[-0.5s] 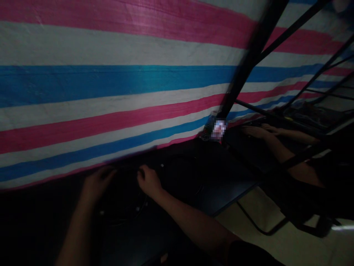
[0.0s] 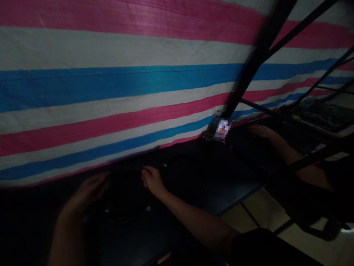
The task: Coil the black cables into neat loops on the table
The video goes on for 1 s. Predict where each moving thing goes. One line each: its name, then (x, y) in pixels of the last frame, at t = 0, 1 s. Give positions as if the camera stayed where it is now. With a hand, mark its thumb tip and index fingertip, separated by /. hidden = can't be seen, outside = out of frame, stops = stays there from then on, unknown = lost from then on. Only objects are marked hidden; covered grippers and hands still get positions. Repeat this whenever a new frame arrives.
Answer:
left hand: (110, 177)/(112, 176) (99, 166)/(125, 171)
right hand: (142, 170)/(141, 173) (148, 163)/(152, 167)

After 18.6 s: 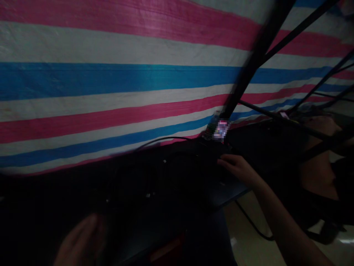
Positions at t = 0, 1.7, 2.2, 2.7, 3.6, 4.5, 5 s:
black cable: (166, 166) (155, 224) (160, 220) (169, 197) (165, 198) (168, 179) (173, 174)
left hand: (107, 221)/(99, 216) (150, 206)/(162, 194) (158, 210)/(155, 189) (144, 213)/(148, 208) (165, 195)/(157, 176) (137, 192)/(143, 197) (143, 183)/(137, 177)
right hand: (215, 161)/(219, 166) (159, 250)/(149, 227) (155, 255)/(153, 252) (192, 180)/(187, 175) (175, 200)/(165, 187) (201, 162)/(198, 164) (202, 172)/(204, 180)

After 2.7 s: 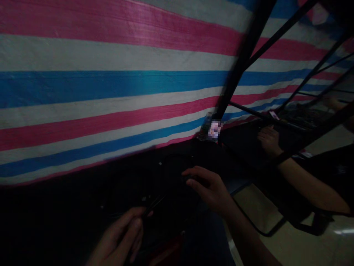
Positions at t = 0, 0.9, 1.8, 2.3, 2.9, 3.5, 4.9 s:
black cable: (163, 198) (159, 199) (162, 180) (167, 176) (169, 167) (183, 184) (192, 178)
left hand: (138, 216)/(143, 211) (158, 196)/(151, 179) (131, 195)/(138, 200) (136, 186)/(131, 180) (152, 195)/(161, 197) (148, 177)/(146, 185) (155, 189)/(151, 175)
right hand: (185, 180)/(180, 176) (168, 200)/(158, 188) (193, 163)/(191, 164) (194, 172)/(197, 180) (200, 171)/(198, 179) (173, 200)/(169, 201) (175, 201)/(159, 199)

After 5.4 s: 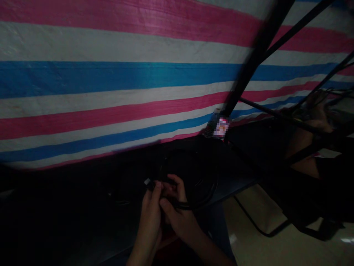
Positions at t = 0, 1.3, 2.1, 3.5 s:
black cable: (185, 185) (187, 166) stops
left hand: (162, 180)/(162, 185) (176, 166)/(170, 156) (140, 159)/(141, 154) (121, 161)/(124, 163)
right hand: (159, 201)/(164, 181) (201, 159)/(202, 156) (215, 159)/(211, 157) (154, 153)/(150, 158)

